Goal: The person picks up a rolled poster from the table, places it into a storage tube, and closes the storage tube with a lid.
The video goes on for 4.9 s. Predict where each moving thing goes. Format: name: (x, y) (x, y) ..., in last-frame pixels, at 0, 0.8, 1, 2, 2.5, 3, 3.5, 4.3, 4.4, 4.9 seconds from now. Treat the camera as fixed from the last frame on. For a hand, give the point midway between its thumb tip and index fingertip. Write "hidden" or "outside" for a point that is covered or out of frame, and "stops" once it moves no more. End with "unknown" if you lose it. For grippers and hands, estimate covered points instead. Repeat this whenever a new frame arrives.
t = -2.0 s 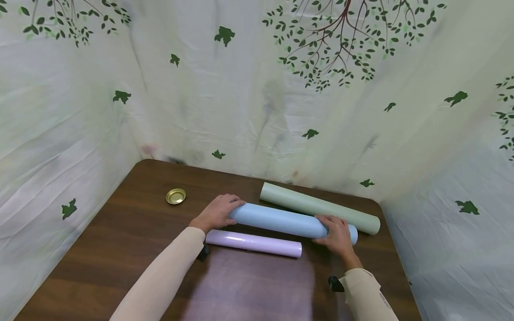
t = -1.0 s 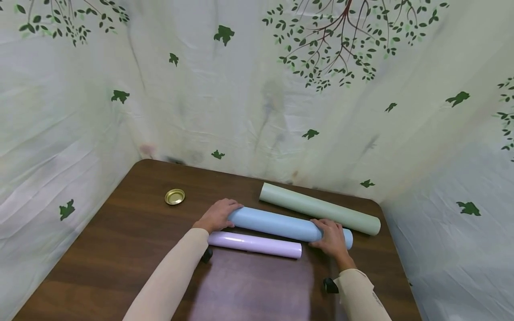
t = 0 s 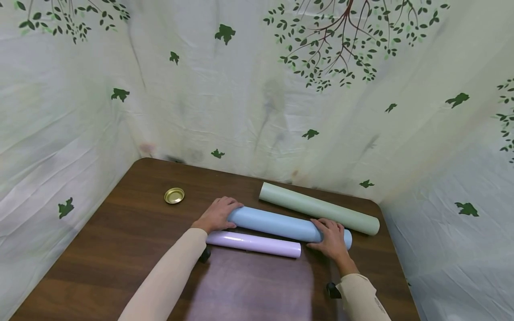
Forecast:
left hand: (233, 216) (235, 215) (236, 213) (223, 228) (212, 236) (212, 242) stops
right hand: (302, 232) (302, 230) (304, 229) (321, 216) (334, 208) (332, 211) (327, 214) stops

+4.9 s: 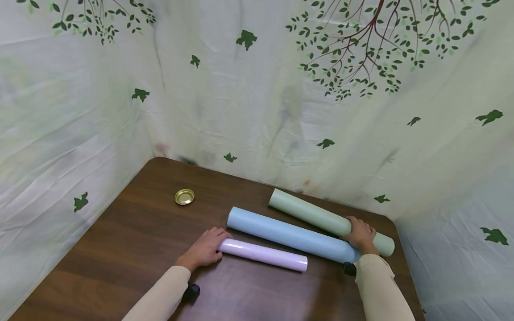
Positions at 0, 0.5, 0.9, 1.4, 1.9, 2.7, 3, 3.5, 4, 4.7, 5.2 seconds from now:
lavender rolled poster: (258, 253) (258, 253) (256, 251) (253, 248) (247, 241) (230, 223) (225, 217) (215, 214) (211, 215) (213, 217) (217, 218)
pale green tube: (330, 221) (330, 221) (331, 221) (332, 221) (332, 219) (341, 218) (343, 220) (347, 226) (347, 230) (344, 236) (341, 237)
left hand: (219, 246) (218, 246) (216, 244) (213, 242) (207, 237) (188, 225) (182, 221) (172, 218) (168, 217) (170, 217) (174, 217)
right hand: (337, 227) (336, 227) (336, 227) (337, 227) (337, 225) (346, 225) (348, 226) (353, 233) (355, 236) (352, 240) (347, 240)

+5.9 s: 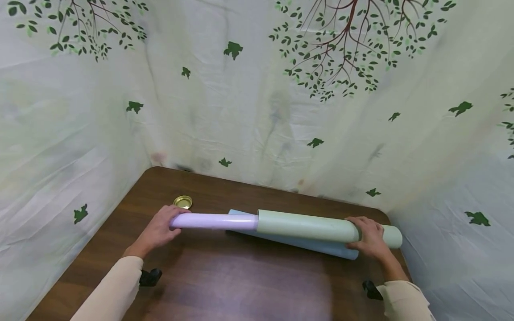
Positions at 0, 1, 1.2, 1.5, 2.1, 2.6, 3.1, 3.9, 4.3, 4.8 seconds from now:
lavender rolled poster: (218, 221) (230, 224) (232, 224) (234, 224) (241, 225) stops
pale green tube: (329, 229) (327, 231) (327, 231) (325, 230) (324, 230) (322, 230) (320, 229) stops
left hand: (179, 222) (193, 222) (196, 222) (200, 222) (208, 224) (216, 224) (224, 225) (233, 227) stops
right hand: (338, 233) (336, 234) (336, 235) (334, 233) (333, 233) (332, 232) (330, 231) stops

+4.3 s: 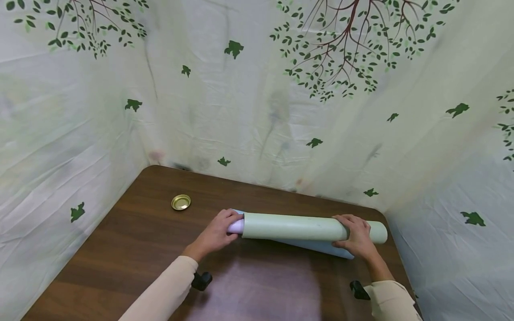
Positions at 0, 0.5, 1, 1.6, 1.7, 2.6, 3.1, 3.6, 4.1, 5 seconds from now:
left hand: (233, 226) (234, 225) (230, 222) (220, 217) (220, 217) (222, 214) (230, 215) (234, 217) (234, 217) (217, 210)

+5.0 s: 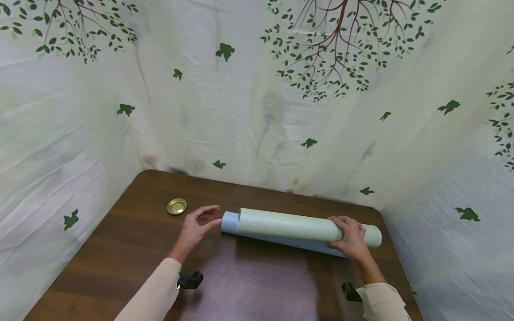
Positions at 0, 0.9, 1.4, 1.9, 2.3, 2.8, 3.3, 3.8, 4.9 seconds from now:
round gold lid: (177, 206) (177, 206) (177, 206) (180, 205) (181, 208) (183, 211) (179, 210) (191, 214) (216, 218)
left hand: (212, 213) (186, 200) (180, 200) (175, 205) (176, 208) (178, 210) (176, 208) (187, 211) (210, 219)

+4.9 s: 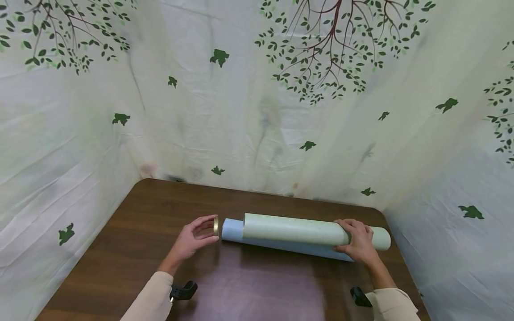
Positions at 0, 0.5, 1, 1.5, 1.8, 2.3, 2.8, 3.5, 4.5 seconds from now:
round gold lid: (215, 226) (227, 224) (232, 226) stops
left hand: (209, 227) (221, 225) (226, 226) stops

